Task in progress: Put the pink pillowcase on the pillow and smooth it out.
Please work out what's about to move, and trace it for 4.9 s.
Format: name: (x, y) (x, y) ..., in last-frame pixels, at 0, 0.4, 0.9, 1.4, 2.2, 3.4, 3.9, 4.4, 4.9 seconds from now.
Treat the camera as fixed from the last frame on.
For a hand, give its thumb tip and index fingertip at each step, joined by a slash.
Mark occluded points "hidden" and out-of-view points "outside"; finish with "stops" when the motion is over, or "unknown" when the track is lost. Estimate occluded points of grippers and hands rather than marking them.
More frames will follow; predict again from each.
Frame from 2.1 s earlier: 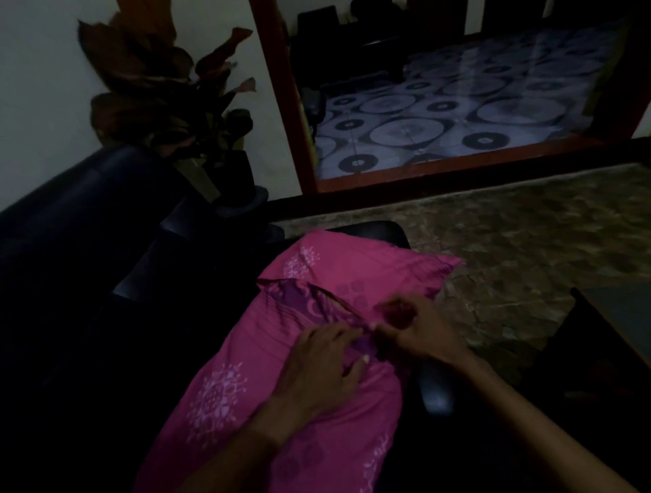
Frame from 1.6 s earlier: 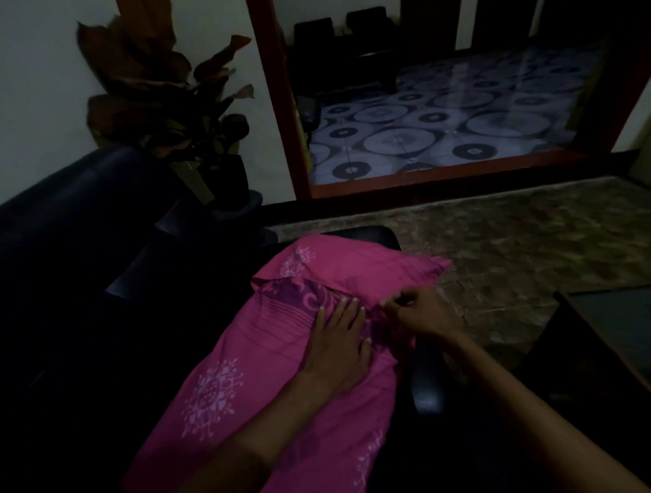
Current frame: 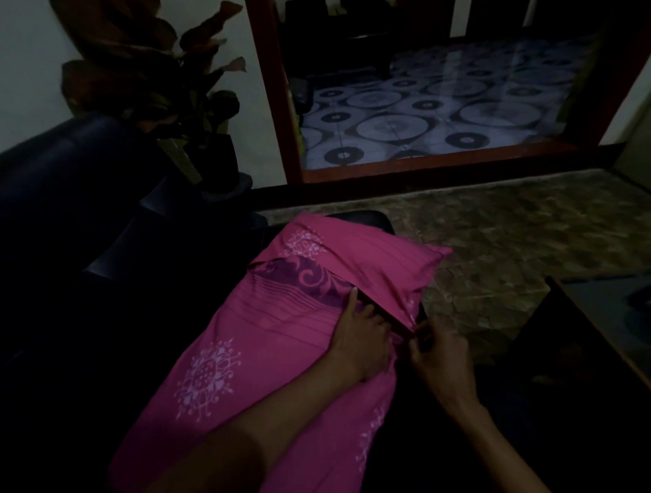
pillow in pink patterned pillowcase: (285, 361) (284, 354) (298, 344) (302, 343) (290, 341) (282, 341) (280, 317) (275, 324) (289, 330)
left hand: (387, 341)/(383, 320) (355, 326)/(370, 315) (321, 301)/(312, 273) (288, 278)/(284, 282) (217, 265)/(223, 264) (216, 288)/(222, 282) (193, 278)/(199, 275) (249, 268)/(251, 267) (296, 256)/(302, 254)
right hand: (412, 344)/(415, 340) (394, 339)/(398, 337) (334, 259)/(332, 259) (326, 303)/(326, 308) (341, 304)/(342, 301) (261, 295)/(280, 261) (299, 260)/(291, 250) (249, 312)/(258, 291) (302, 301)/(325, 278)

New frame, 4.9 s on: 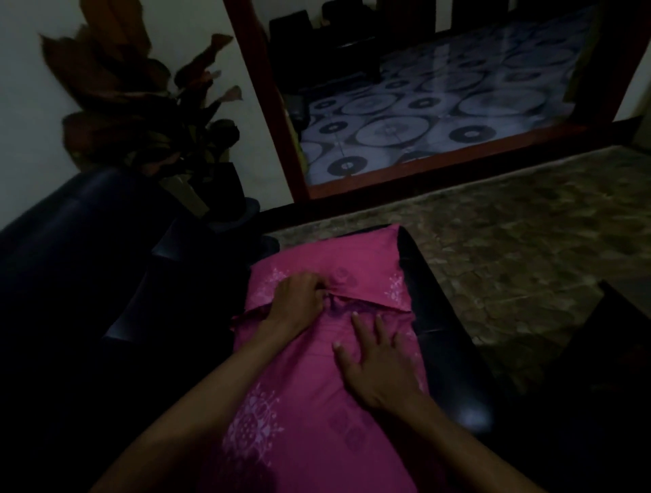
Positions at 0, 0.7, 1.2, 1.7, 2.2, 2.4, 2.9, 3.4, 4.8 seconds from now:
pillow in pink patterned pillowcase: (325, 376) (330, 377) (338, 377) (338, 367) (338, 352) (342, 349) (338, 365) (335, 393) (317, 383)
left hand: (322, 292)/(327, 288) (286, 317)/(273, 313) (295, 333)/(283, 322) (280, 256)/(274, 254) (309, 268)/(298, 253) (282, 270)/(275, 262) (275, 302)/(255, 303) (287, 314)/(272, 313) (260, 413)/(228, 394)
right hand: (336, 344)/(356, 312) (313, 296)/(317, 269) (319, 265)/(329, 246) (356, 266)/(370, 247) (317, 263)/(328, 241) (319, 262)/(330, 241) (317, 269)/(330, 249) (346, 316)/(359, 292) (322, 432)/(336, 370)

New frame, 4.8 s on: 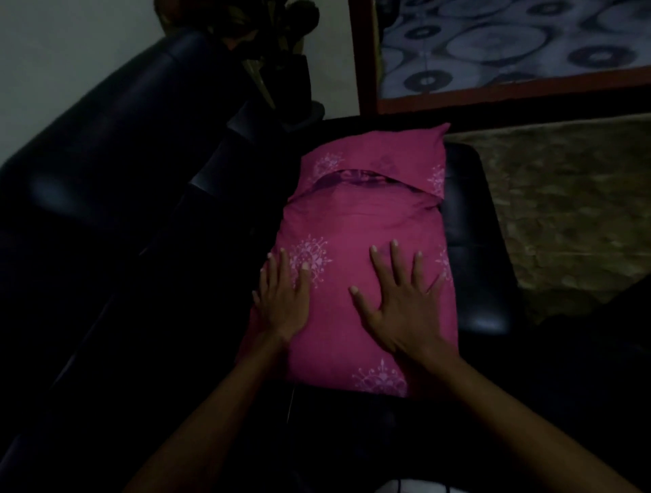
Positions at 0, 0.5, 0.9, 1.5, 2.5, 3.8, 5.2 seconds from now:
pillow in pink patterned pillowcase: (356, 254) (357, 256) (359, 260) (424, 173) (328, 217) (363, 236) (362, 249)
left hand: (305, 265)/(280, 250) (301, 266)/(281, 246) (324, 240)/(310, 225) (354, 160)/(365, 163) (300, 186)/(307, 184) (293, 247)/(276, 254) (318, 240)/(300, 221)
right hand: (354, 286)/(376, 245) (395, 261)/(425, 237) (415, 245)/(422, 252) (382, 74)/(399, 95) (382, 180)/(414, 183) (423, 244)/(448, 262) (371, 252)/(388, 213)

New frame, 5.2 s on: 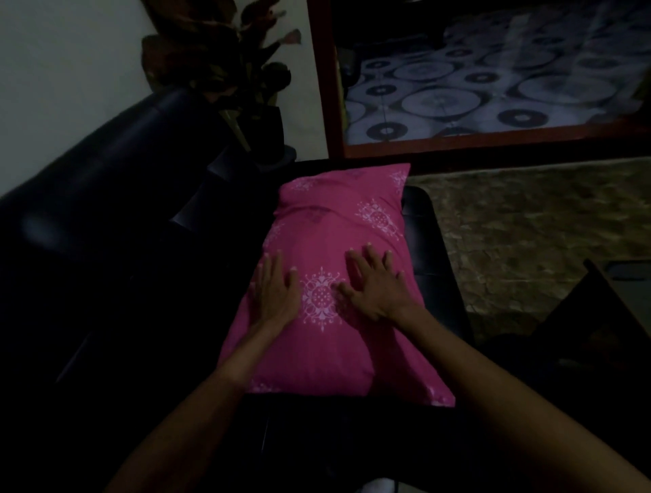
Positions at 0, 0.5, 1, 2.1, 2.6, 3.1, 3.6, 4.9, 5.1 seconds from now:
pillow in pink patterned pillowcase: (331, 280) (332, 282) (335, 274) (338, 261) (338, 260) (333, 267) (337, 261) (332, 278) (333, 282)
left hand: (292, 273)/(275, 256) (312, 274)/(292, 263) (351, 253)/(332, 231) (398, 266)/(370, 233) (387, 262)/(367, 233) (385, 265)/(366, 235) (385, 265)/(368, 237) (407, 430)/(384, 338) (415, 403)/(408, 349)
right hand: (339, 282)/(352, 248) (354, 266)/(365, 253) (339, 217)/(353, 200) (370, 183)/(370, 183) (394, 187)/(397, 185) (376, 172)/(385, 169) (363, 206)/(370, 194) (358, 289)/(365, 258) (361, 290)/(369, 261)

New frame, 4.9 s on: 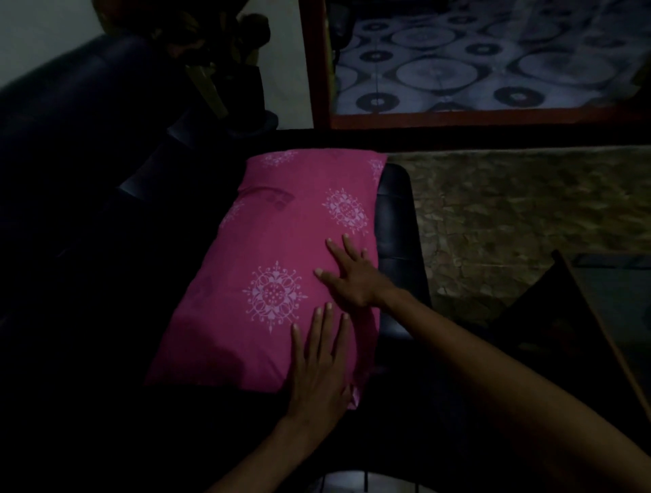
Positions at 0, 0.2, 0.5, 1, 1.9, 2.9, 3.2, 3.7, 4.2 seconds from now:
left hand: (354, 414)/(339, 322) (362, 390)/(361, 336) (353, 404)/(351, 379) (307, 323)/(302, 286) (232, 313)/(204, 294) (227, 305)/(207, 290) (200, 286)/(203, 296) (187, 294)/(187, 292) (231, 328)/(234, 331)
right hand: (317, 272)/(329, 239) (319, 272)/(333, 242) (348, 289)/(360, 270) (315, 277)/(319, 251) (268, 311)/(278, 274) (288, 297)/(300, 271) (319, 284)/(345, 259) (341, 287)/(357, 276) (303, 279)/(307, 268)

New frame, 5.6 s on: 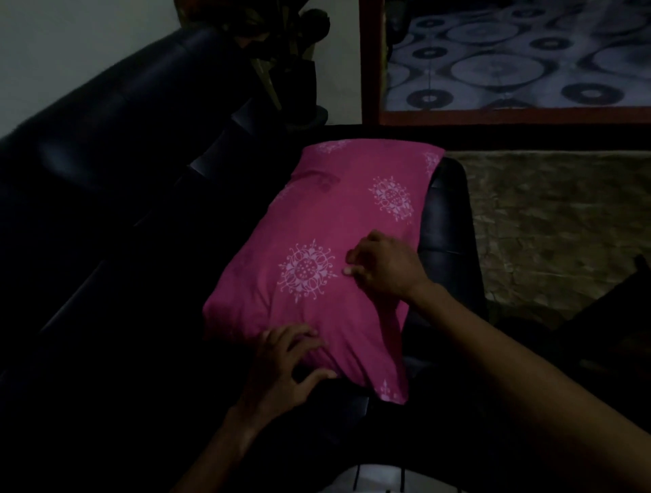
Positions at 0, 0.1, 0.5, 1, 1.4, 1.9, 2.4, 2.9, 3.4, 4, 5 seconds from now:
left hand: (329, 364)/(320, 344) (329, 360)/(323, 347) (309, 349)/(302, 356) (300, 362)/(282, 359) (283, 365)/(283, 369) (274, 363)/(272, 356) (319, 374)/(295, 361) (283, 343)/(279, 343) (283, 298)/(288, 300) (327, 275)/(317, 279) (316, 367)/(317, 349)
right hand: (344, 271)/(350, 262) (347, 270)/(347, 267) (336, 257)/(334, 254) (355, 252)/(364, 257) (381, 267)/(379, 269) (393, 277)/(395, 279) (382, 358)/(387, 346) (388, 334)/(388, 338) (396, 336)/(399, 326) (385, 335)/(397, 332) (380, 300)/(384, 290)

